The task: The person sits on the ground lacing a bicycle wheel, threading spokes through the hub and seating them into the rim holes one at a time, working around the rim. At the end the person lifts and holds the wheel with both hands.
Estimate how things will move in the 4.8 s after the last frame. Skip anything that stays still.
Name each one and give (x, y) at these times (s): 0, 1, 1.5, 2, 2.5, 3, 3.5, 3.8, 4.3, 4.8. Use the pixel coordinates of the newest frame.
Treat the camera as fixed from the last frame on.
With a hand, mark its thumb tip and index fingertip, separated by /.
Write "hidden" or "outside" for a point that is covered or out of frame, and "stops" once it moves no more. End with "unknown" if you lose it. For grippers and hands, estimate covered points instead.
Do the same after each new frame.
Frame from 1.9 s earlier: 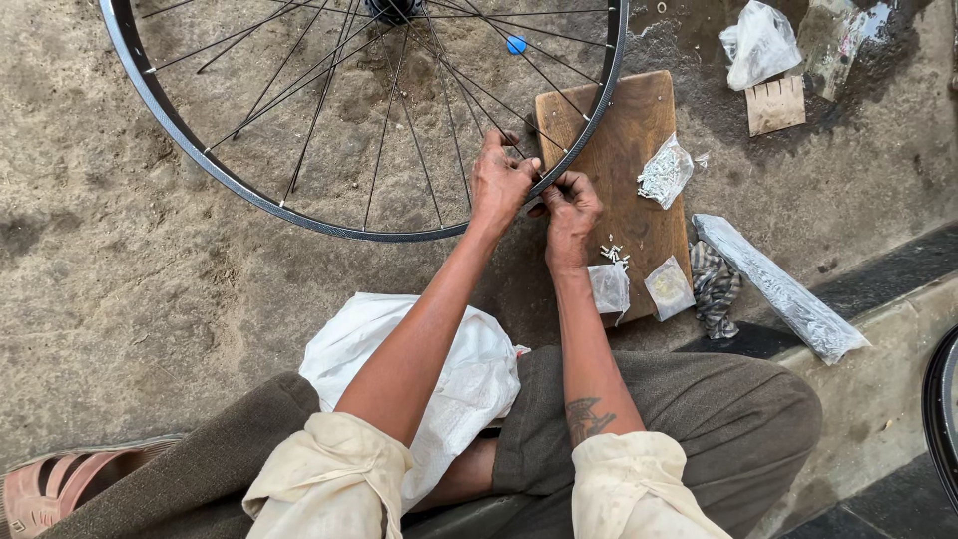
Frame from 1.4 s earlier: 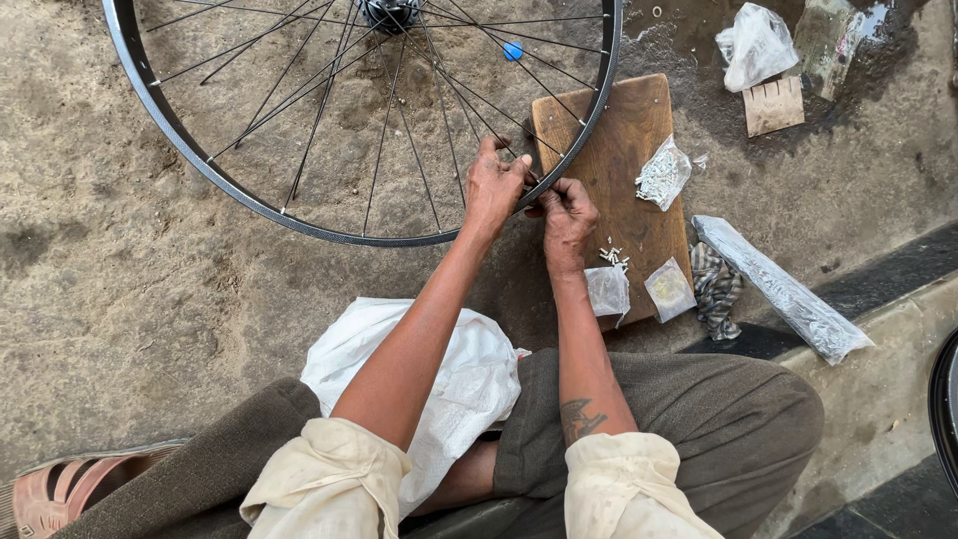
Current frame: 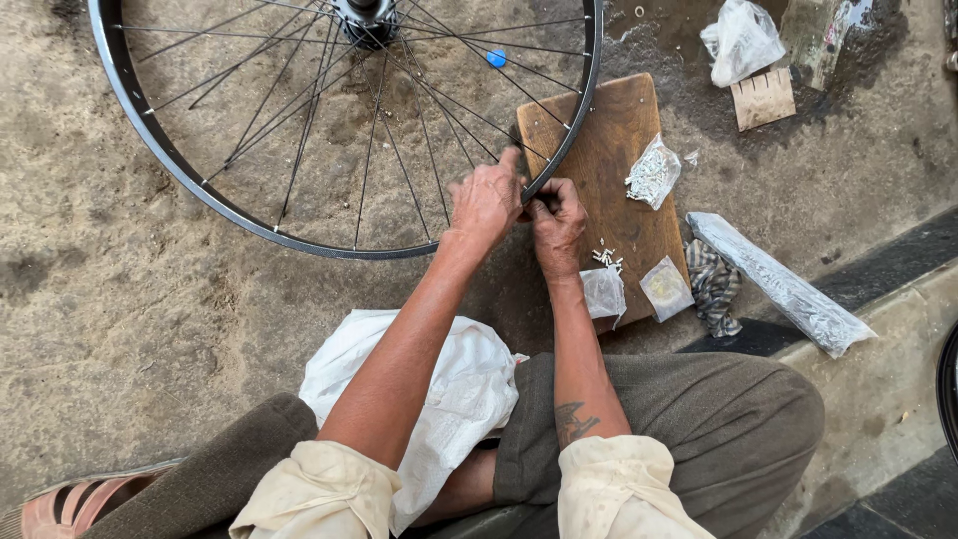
black spoked bicycle wheel: (361, 39) (360, 64) (347, 115) (351, 55) (343, 76) (351, 61) (331, 129) (332, 91) (351, 41) (352, 27)
left hand: (513, 178)/(510, 164) (532, 169)/(520, 169) (533, 169)/(518, 167) (519, 174)/(513, 176) (521, 180)/(518, 178) (520, 174)/(517, 181) (520, 176)/(521, 175) (519, 172)/(513, 174) (521, 167)/(508, 175) (521, 175)/(512, 183)
right hand: (531, 193)/(534, 189) (532, 191)/(534, 185) (518, 228)/(535, 212) outside outside outside (505, 393)/(483, 367) (613, 201)/(606, 191) (632, 223)/(632, 214) (601, 246)/(605, 243)

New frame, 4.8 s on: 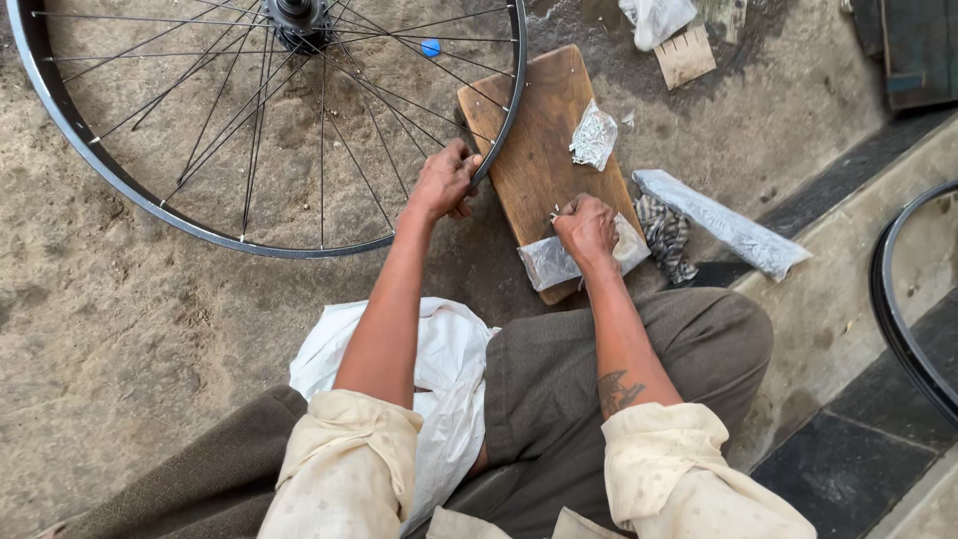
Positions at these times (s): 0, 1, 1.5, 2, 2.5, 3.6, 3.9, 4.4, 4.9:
black spoked bicycle wheel: (293, 37) (305, 29) (303, 21) (312, 7) (316, 33) (316, 40) (316, 44) (316, 42) (309, 7)
left hand: (476, 158)/(470, 168) (384, 122)/(359, 119) (427, 187)/(419, 199) (479, 120)/(475, 134) (478, 131)/(473, 136) (478, 135)/(474, 141) (479, 138)/(476, 143) (478, 135)/(476, 142) (479, 149)/(457, 143)
right hand: (562, 216)/(565, 213) (461, 219)/(454, 215) (447, 221)/(439, 217) (504, 177)/(504, 171) (496, 156)/(501, 153) (489, 164)/(492, 164) stops

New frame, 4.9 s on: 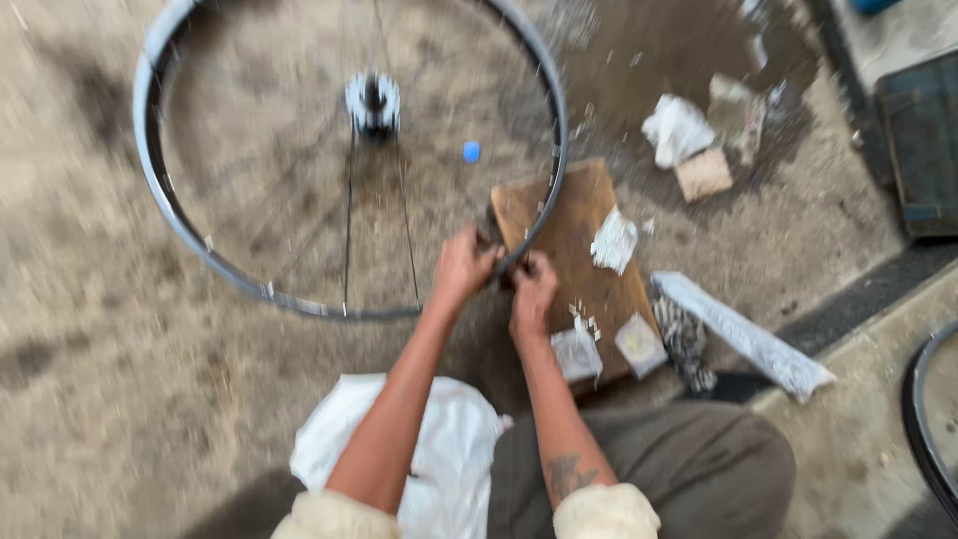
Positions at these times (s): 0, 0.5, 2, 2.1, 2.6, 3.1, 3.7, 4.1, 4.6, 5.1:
left hand: (504, 245)/(484, 238) (496, 246)/(496, 242) (496, 242)/(489, 247) (497, 244)/(489, 249) (499, 252)/(492, 257) (499, 247)/(484, 260) (501, 247)/(499, 238) (436, 163)/(436, 157) (391, 167)/(395, 158) (372, 174)/(377, 168)
right hand: (510, 262)/(513, 257) (499, 261)/(500, 261) (496, 260)/(500, 258) (495, 261)/(501, 259) (498, 271)/(499, 263) (498, 270)/(499, 261) outside outside outside outside

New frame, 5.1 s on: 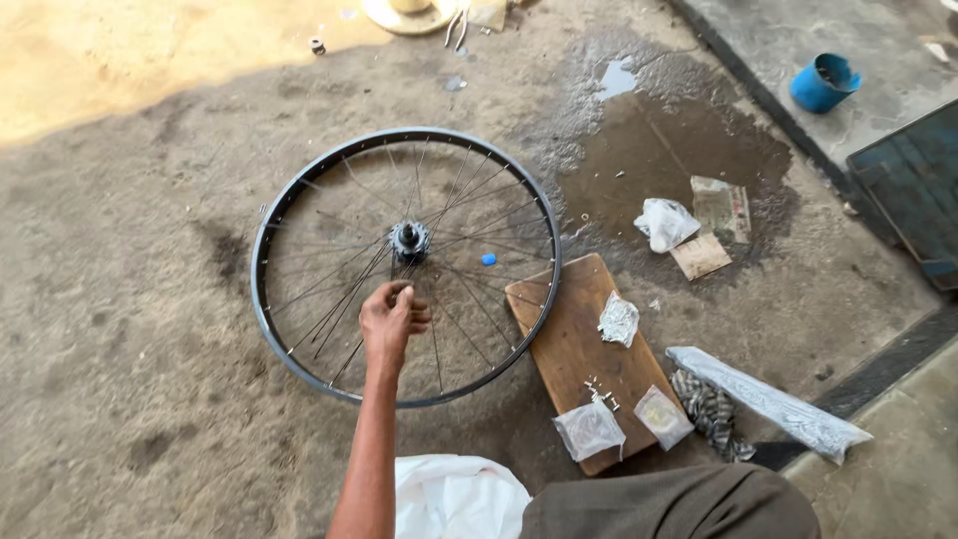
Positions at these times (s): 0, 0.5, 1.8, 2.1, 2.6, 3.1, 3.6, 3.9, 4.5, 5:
left hand: (409, 287)/(413, 282) (436, 300)/(440, 296) (496, 337)/(499, 329) (512, 351)/(514, 342) (517, 349)/(513, 352) (521, 343)/(514, 349) (403, 275)/(372, 266) (397, 292)/(388, 277) (409, 289)/(398, 289) (408, 289)/(407, 302)
right hand: (775, 345)/(805, 320) (722, 393)/(749, 369) (542, 379)/(541, 368) (533, 380)/(531, 369) (523, 380)/(521, 371) (524, 376)/(521, 364) (514, 366)/(513, 369) (498, 363)/(507, 363) (530, 317)/(534, 317) (549, 313)/(563, 304)

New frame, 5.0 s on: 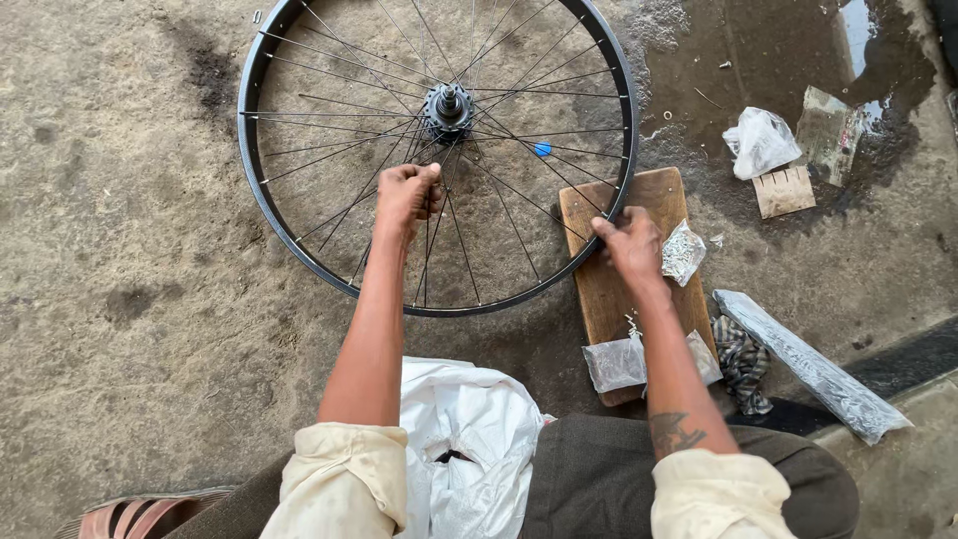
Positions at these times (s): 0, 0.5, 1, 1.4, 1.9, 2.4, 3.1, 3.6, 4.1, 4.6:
left hand: (439, 165)/(436, 180) (455, 190)/(447, 200) (444, 194)/(447, 197) (423, 176)/(421, 174) (350, 130)/(358, 118) (405, 138)/(410, 116) (475, 206)/(484, 216) (524, 232)/(518, 217) (552, 261)/(536, 255) (545, 226)/(542, 234)
right hand: (600, 223)/(617, 216) (464, 156)/(461, 146) (528, 240)/(527, 228) (525, 250)/(527, 234) (534, 244)/(535, 231) (541, 248)/(542, 232) (544, 241)/(545, 242) (524, 266)/(524, 255) (609, 238)/(608, 228) (625, 325)/(639, 313)

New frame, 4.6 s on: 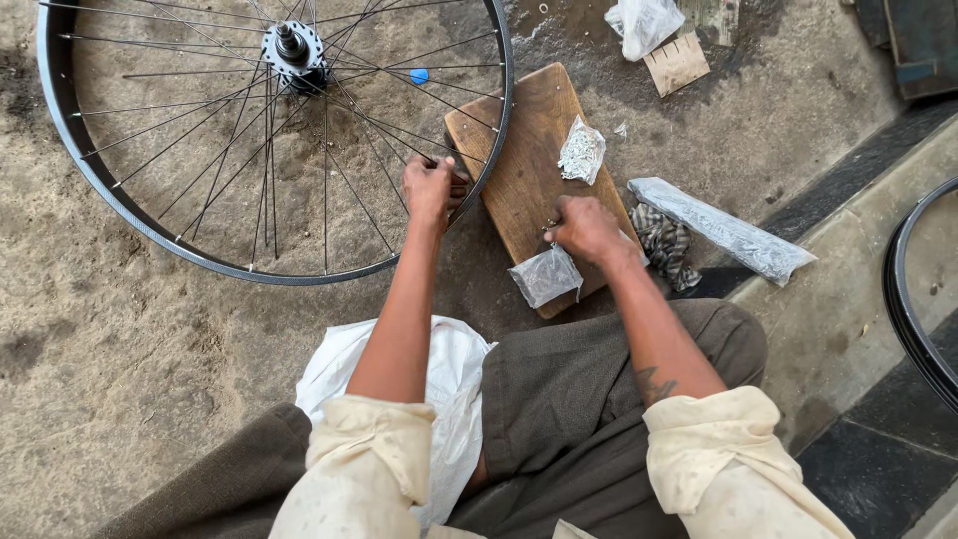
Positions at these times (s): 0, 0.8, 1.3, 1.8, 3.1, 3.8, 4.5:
black spoked bicycle wheel: (292, 67) (289, 44) (304, 25) (309, 46) (310, 75) (313, 80) (310, 72)
left hand: (447, 157)/(447, 166) (458, 133)/(453, 138) (444, 84)/(426, 84) (471, 128)/(453, 129) (486, 159)/(471, 156) (480, 146)/(466, 146) (470, 145)/(465, 151)
right hand: (549, 236)/(560, 221) (521, 158)/(521, 159) (502, 133)/(498, 117) (495, 151)/(498, 147) (504, 176)/(509, 171) stops

